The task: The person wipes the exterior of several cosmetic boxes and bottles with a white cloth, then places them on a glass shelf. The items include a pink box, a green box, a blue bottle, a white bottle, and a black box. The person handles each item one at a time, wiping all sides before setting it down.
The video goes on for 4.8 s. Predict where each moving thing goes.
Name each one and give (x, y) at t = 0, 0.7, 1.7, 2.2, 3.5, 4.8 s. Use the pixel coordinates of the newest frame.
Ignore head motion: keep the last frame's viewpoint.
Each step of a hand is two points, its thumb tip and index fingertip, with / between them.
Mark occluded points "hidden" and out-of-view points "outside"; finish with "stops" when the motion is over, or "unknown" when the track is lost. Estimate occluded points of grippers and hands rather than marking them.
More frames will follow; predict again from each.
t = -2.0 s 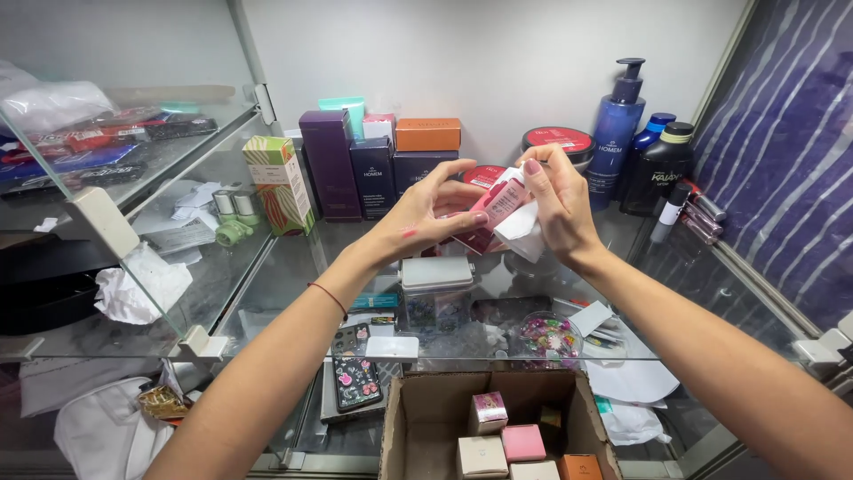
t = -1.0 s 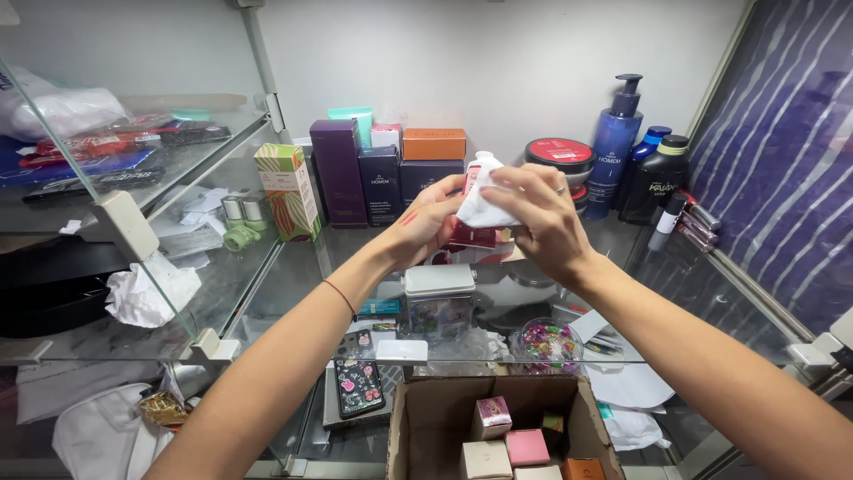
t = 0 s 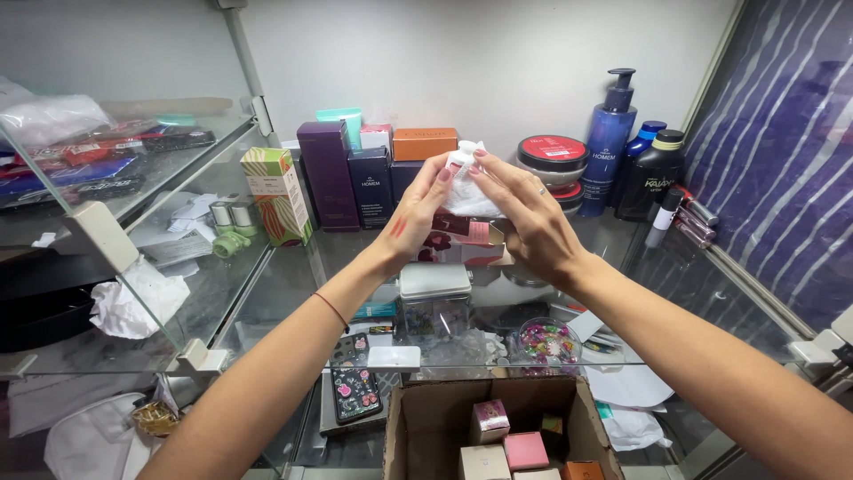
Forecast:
white wiping cloth: (472, 191) (480, 188) (473, 200) (470, 200) (434, 240) (424, 246)
pink cream tube with white cap: (460, 193) (459, 185) (452, 190) (452, 183) (429, 181) (430, 186)
left hand: (452, 170)/(472, 151) (451, 177)/(473, 150) (481, 216)/(454, 169) (476, 199)/(469, 156) (413, 148)/(439, 142) (415, 152)/(457, 163)
right hand: (501, 202)/(469, 174) (518, 196)/(480, 164) (501, 206)/(471, 181) (501, 204)/(471, 181) (457, 250)/(423, 241) (454, 258)/(410, 248)

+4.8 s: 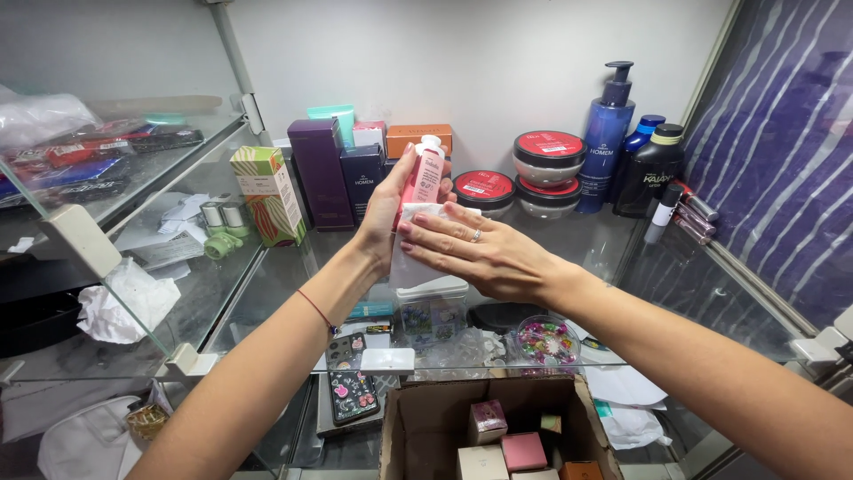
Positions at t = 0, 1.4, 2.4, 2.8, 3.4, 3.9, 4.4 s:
white wiping cloth: (418, 247) (507, 190) (579, 151) (572, 154) (560, 163) (556, 163) (524, 184)
pink cream tube with white cap: (424, 184) (457, 218) (525, 156) (519, 149) (509, 163) (505, 168) (486, 185)
pink and burgundy carton: (462, 242) (462, 242) (457, 209) (451, 205) (444, 195) (443, 197) (450, 203)
left hand: (409, 150)/(452, 161) (463, 185)/(469, 166) (458, 234)/(470, 180) (450, 228)/(461, 179) (450, 218)/(452, 165) (453, 221)/(452, 167) (456, 229)/(464, 175)
right hand: (449, 258)/(404, 248) (489, 198)/(488, 172) (588, 132)/(569, 136) (582, 134)/(564, 133) (567, 137)/(547, 144) (557, 141)/(543, 151) (509, 166)/(505, 168)

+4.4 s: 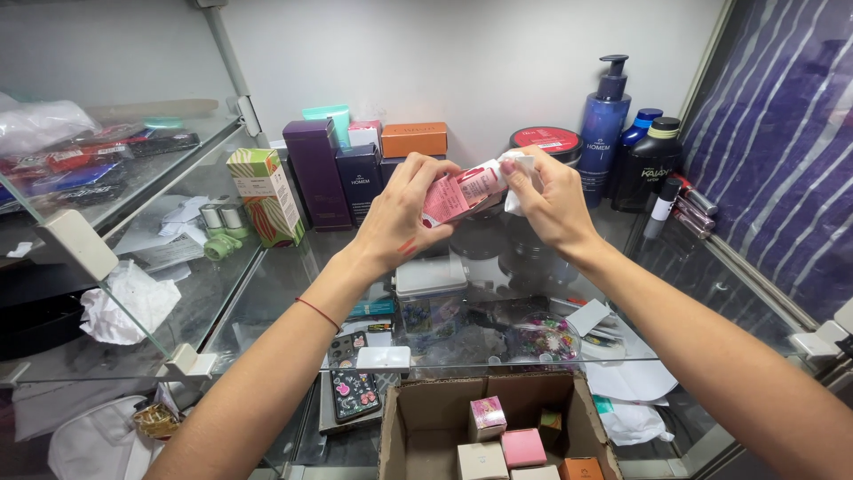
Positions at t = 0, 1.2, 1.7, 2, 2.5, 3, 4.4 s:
white wiping cloth: (518, 180) (500, 191) (494, 195) (484, 205) (494, 182) (468, 182) (451, 189)
pink and burgundy carton: (444, 200) (443, 195) (445, 198) (445, 197) (448, 197) (440, 196) (434, 215)
left hand: (451, 226)/(458, 172) (464, 217)/(452, 161) (466, 220)/(457, 179) (470, 220)/(456, 173) (476, 221)/(461, 177) (473, 214)/(446, 150) (425, 153)/(448, 152)
right hand: (503, 162)/(500, 164) (478, 193)/(481, 174) (468, 199)/(469, 170) (469, 212)/(461, 182) (514, 175)/(490, 139) (482, 190)/(460, 179) (459, 212)/(429, 193)

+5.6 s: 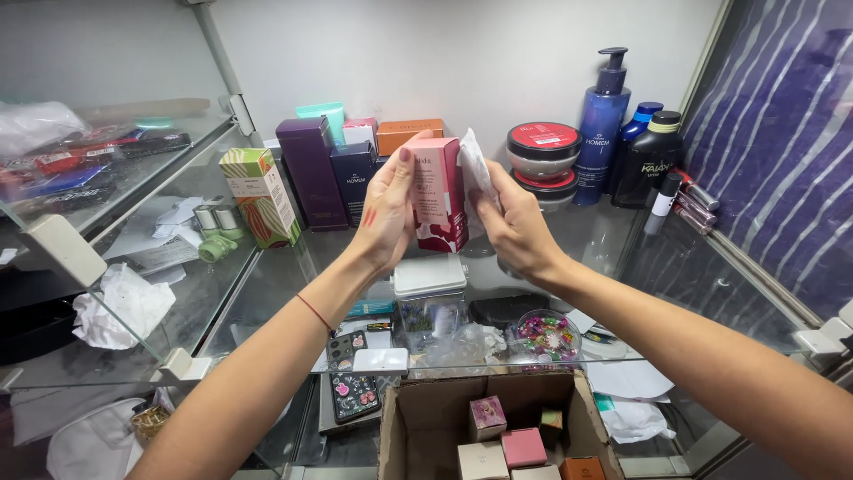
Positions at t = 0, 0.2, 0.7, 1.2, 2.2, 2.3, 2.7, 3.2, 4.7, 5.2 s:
white wiping cloth: (475, 167) (469, 187) (460, 237) (476, 218) stops
pink and burgundy carton: (439, 195) (431, 191) (419, 171) (415, 175) (303, 206) (306, 208) (312, 208) (313, 203) (297, 205) (297, 205)
left hand: (406, 147)/(431, 132) (397, 145)/(419, 126) (387, 134)/(400, 106) (411, 142)/(409, 102) (292, 198)/(301, 167) (296, 210)/(311, 168) (287, 219)/(315, 189) (297, 222)/(309, 194) (556, 437)/(560, 436) (565, 425)/(563, 422)
right hand: (479, 192)/(462, 157) (469, 215)/(443, 193) (464, 228)/(446, 200) (489, 222)/(474, 190) (489, 227)/(467, 198) (489, 227)/(467, 197) (487, 228)/(465, 201) (486, 228)/(464, 204) (491, 223)/(467, 207) (494, 224)/(471, 208)

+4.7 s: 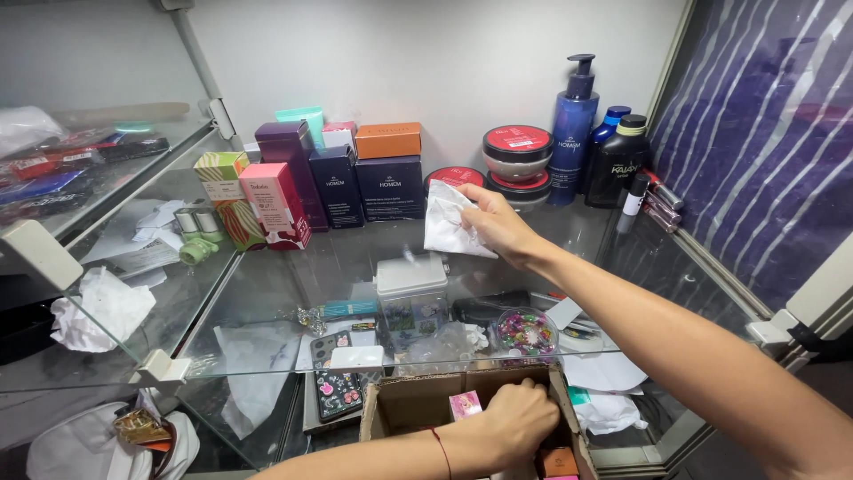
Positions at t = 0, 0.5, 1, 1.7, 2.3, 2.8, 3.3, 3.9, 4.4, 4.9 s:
white wiping cloth: (452, 223) (455, 221) (463, 200) (474, 238) (465, 231) (458, 230) (463, 230) (460, 234) (459, 232) (462, 241)
small slim green box: hidden hidden (517, 302) (432, 209) (428, 218) (425, 224) (423, 222) (411, 215) (410, 214) (405, 209)
left hand: (533, 428)/(536, 427) (541, 416)/(539, 413) (522, 311)/(550, 261) (436, 224)/(434, 159) (439, 225)/(440, 203) (435, 237)/(437, 214) (431, 238)/(431, 213) (425, 233)/(425, 201) (422, 232)/(423, 201) (422, 226)/(419, 197)
right hand: (466, 221)/(443, 205) (469, 222)/(446, 206) (472, 183)/(484, 199) (447, 225)/(432, 195) (443, 228)/(434, 212) (444, 227)/(431, 214) (448, 235)/(446, 223) (433, 232)/(432, 219) (440, 231)/(433, 216) (443, 222)/(429, 218)

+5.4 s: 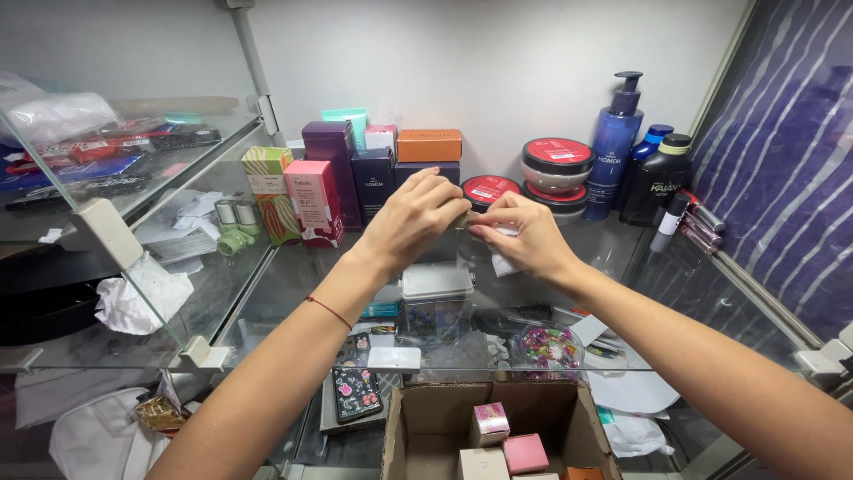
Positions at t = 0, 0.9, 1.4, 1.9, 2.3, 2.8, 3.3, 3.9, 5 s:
white wiping cloth: (504, 253) (515, 233) (505, 248) (486, 197) (479, 179) (477, 183) (481, 175) (481, 193) (502, 182)
small slim green box: (450, 221) (454, 242) (451, 249) stops
small gold cosmetic tube: hidden (497, 204) (487, 212) (486, 180) (481, 171) (474, 159) hidden hidden (463, 180)
left hand: (453, 214)/(461, 207) (463, 256)/(463, 232) (482, 244)/(487, 216) (476, 223)/(481, 195) (475, 204)/(493, 186) (455, 188)/(483, 173) (476, 212)/(474, 183) (478, 228)/(465, 175) (463, 202)/(455, 175)
right hand: (475, 230)/(470, 222) (517, 177)/(507, 179) (493, 195)/(488, 196) (481, 214)/(464, 216) (489, 203)/(462, 189) (484, 210)/(458, 190) (492, 201)/(463, 185) (480, 206)/(460, 199) (521, 187)/(493, 180)

